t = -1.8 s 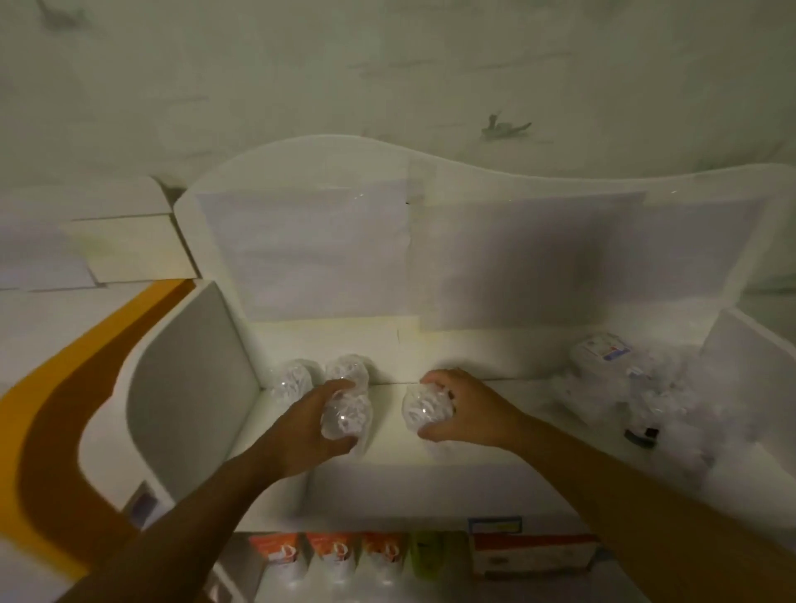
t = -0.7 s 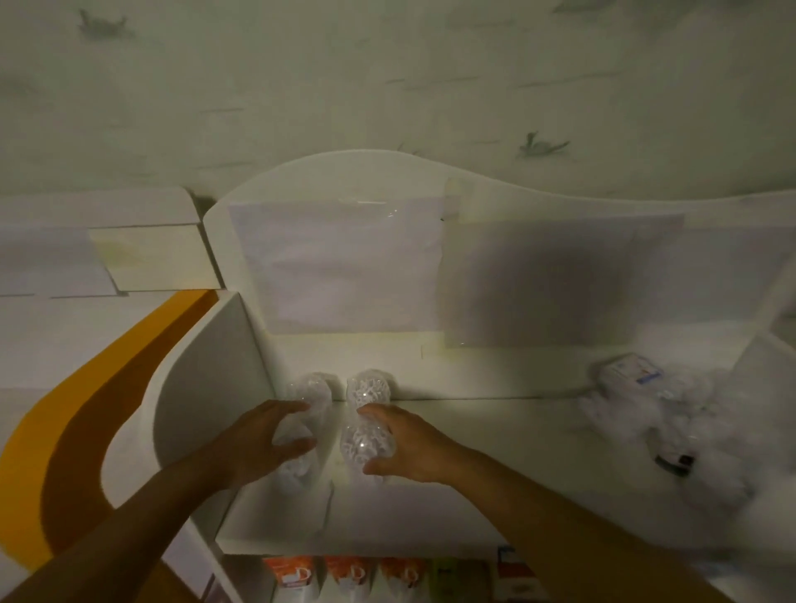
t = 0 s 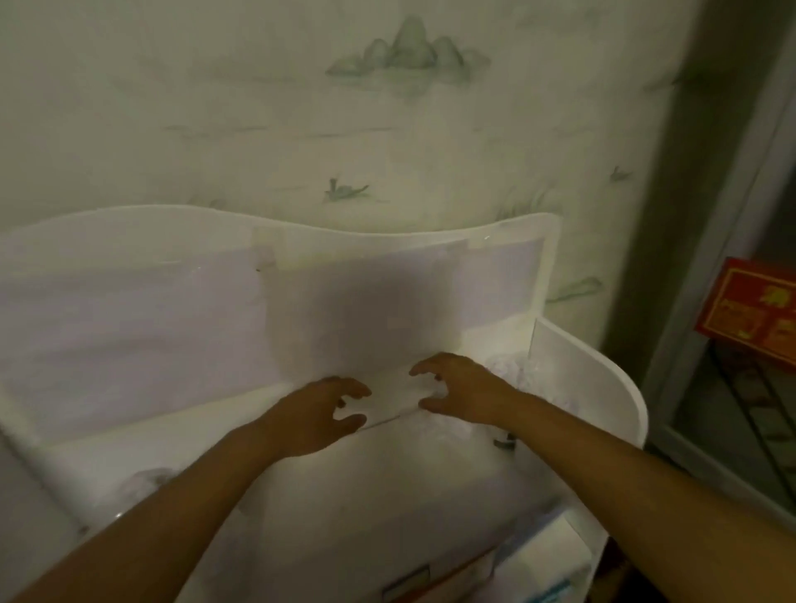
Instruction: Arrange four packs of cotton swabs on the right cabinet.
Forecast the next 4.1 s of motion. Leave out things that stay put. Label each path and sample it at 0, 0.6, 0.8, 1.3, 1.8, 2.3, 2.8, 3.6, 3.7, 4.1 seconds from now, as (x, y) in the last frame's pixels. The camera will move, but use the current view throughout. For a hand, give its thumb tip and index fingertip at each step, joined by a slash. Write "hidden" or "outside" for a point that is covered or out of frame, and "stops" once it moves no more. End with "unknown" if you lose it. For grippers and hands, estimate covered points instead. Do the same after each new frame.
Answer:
flat pack of cotton swabs: (466, 374) (466, 374) (461, 371) (395, 407) (348, 442) (340, 461) (326, 460) (320, 445) stops
flat pack of cotton swabs: hidden hidden hidden hidden (442, 380) (414, 406) (379, 435) (373, 434) (375, 435) hidden
flat pack of cotton swabs: hidden hidden hidden hidden hidden (478, 388) (478, 388) (478, 388) (478, 388) (464, 397)
left hand: (368, 416)/(373, 391) (492, 381)/(449, 340) (477, 383)/(453, 351) (407, 423)/(397, 382) (357, 457)/(349, 422) (344, 481)/(339, 434) (326, 479)/(327, 438) (318, 461)/(323, 421) (323, 464)/(323, 421) (400, 430)/(400, 406)
right hand: (417, 403)/(409, 370) (497, 362)/(490, 342) (498, 366)/(490, 346) (444, 392)/(465, 357) (439, 403)/(432, 357) (421, 429)/(412, 377) (378, 461)/(374, 418) (380, 450)/(379, 412) (383, 456)/(378, 409) (451, 408)/(444, 381)

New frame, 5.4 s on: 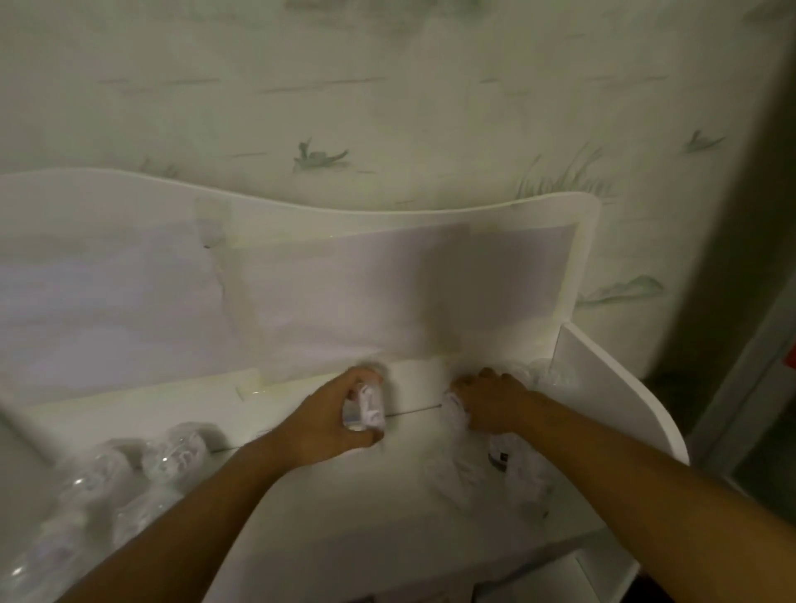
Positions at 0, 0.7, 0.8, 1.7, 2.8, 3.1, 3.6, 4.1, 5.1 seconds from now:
flat pack of cotton swabs: (364, 407) (277, 493) stops
flat pack of cotton swabs: (455, 410) (353, 467) stops
flat pack of cotton swabs: (455, 475) hidden hidden hidden (451, 476) (399, 444) (305, 526) (250, 575) (238, 580)
flat pack of cotton swabs: hidden (464, 417) (464, 417) (464, 417) (457, 419) (452, 414) (378, 443) (371, 515) (354, 529)
left hand: (386, 430)/(380, 378) (271, 520)/(279, 466) (271, 519)/(282, 464) (316, 488)/(307, 443) (456, 503)/(463, 443) (422, 474)/(415, 414) (307, 552)/(294, 502) (255, 590)/(273, 509) (272, 587)/(283, 516)
right hand: (467, 419)/(457, 387) (342, 493)/(343, 436) (339, 496)/(342, 439) (347, 456)/(350, 424) (471, 435)/(458, 419) (457, 436)/(441, 400) (376, 469)/(360, 415) (364, 547)/(349, 478) (342, 557)/(337, 493)

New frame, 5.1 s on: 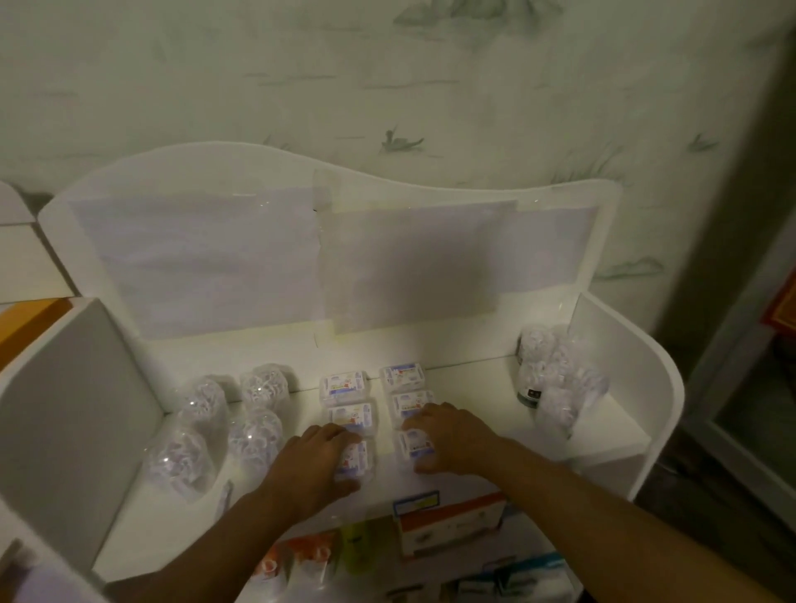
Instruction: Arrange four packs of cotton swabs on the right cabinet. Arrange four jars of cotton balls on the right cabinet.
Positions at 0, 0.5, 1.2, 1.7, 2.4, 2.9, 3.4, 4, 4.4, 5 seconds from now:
flat pack of cotton swabs: (352, 459) (364, 450) (383, 437) stops
clear cotton jar with black label: (536, 344) (536, 344) (536, 344) (528, 346) (516, 349) (512, 353) (491, 359) (481, 358) (480, 356) (489, 347)
clear cotton jar with black label: (568, 344) hidden hidden hidden hidden (541, 351) (549, 347) (528, 345) (529, 343) (538, 346)
clear cotton jar with black label: (534, 383) hidden hidden hidden hidden (530, 384) (517, 387) stops
left hand: (364, 479)/(363, 432) (400, 433)/(412, 412) (606, 389)/(556, 332) (600, 381)/(568, 320) (589, 401)/(534, 339) (564, 379)/(528, 345) (521, 351)/(511, 339) (502, 358)/(497, 331) (497, 352)/(495, 328) (517, 344)/(515, 329)
right hand: (413, 462)/(402, 419) (492, 435)/(482, 389) (557, 350)/(559, 315) (548, 341)/(543, 345) (529, 362)/(525, 338) (535, 366)/(527, 343) (551, 344)/(542, 329) (527, 342)/(538, 325) (529, 340)/(534, 321) (543, 350)/(540, 336)

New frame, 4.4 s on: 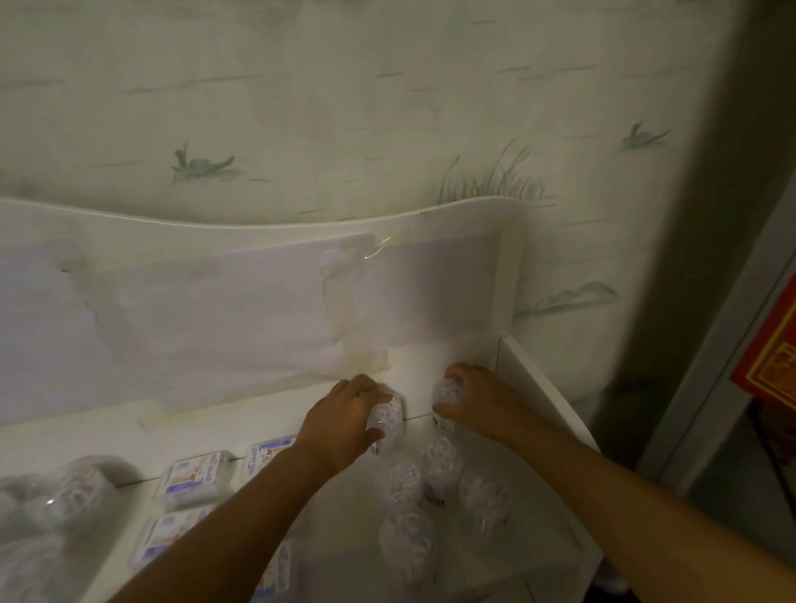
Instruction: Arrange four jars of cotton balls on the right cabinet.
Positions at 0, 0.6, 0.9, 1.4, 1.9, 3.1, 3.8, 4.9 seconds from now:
clear cotton jar with black label: (402, 481) (402, 481) (402, 470) (377, 471) (391, 464) (396, 471) stops
clear cotton jar with black label: (442, 464) (442, 464) (445, 458) (447, 446) (458, 446) stops
clear cotton jar with black label: (408, 542) (408, 542) (408, 542) (408, 542) (408, 542) (401, 536) (387, 529) (399, 526)
clear cotton jar with black label: (485, 500) (485, 500) (485, 500) (485, 500) (485, 500) (474, 490) (472, 485) (474, 472)
left hand: (387, 425)/(389, 389) (388, 428)/(395, 403) (428, 500)/(428, 451) (392, 466)/(386, 432) (406, 454)/(400, 427) (412, 570)/(422, 490) (397, 556)/(405, 478) (394, 565)/(386, 462)
right hand: (431, 406)/(445, 375) (427, 434)/(434, 407) (428, 486)/(430, 430) (438, 458)/(444, 409) (448, 455)/(456, 400) (455, 517)/(464, 460) (461, 525)/(466, 453) (462, 499)/(467, 436)

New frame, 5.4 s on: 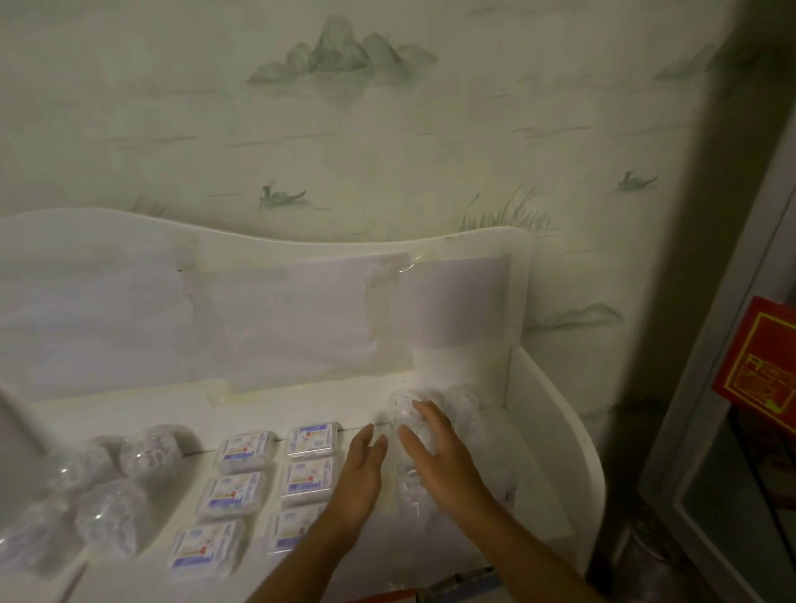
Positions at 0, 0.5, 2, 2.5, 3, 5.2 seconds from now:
clear cotton jar with black label: (407, 408) hidden (390, 414) stops

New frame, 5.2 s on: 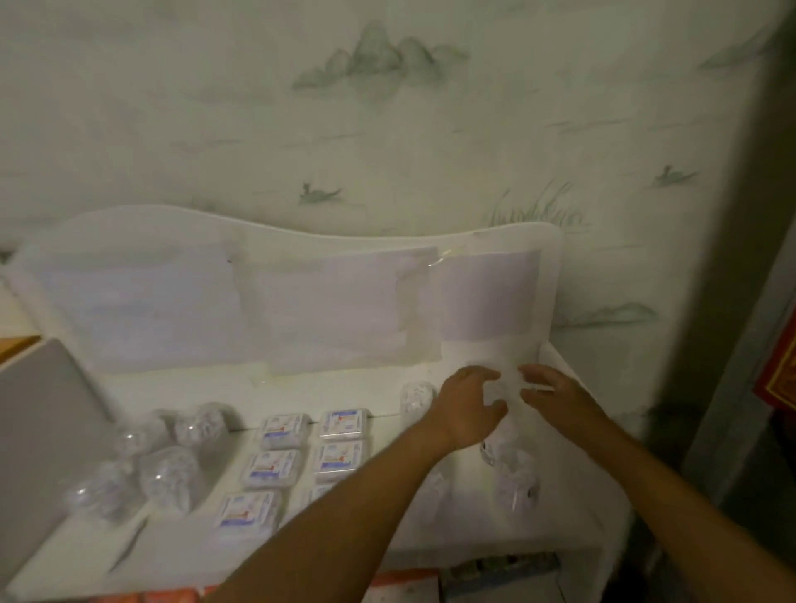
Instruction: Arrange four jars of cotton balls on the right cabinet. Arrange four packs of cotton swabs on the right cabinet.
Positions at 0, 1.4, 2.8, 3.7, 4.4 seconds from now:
flat pack of cotton swabs: (284, 429) (273, 428) (265, 427) stops
flat pack of cotton swabs: (271, 468) (262, 465) (250, 461) stops

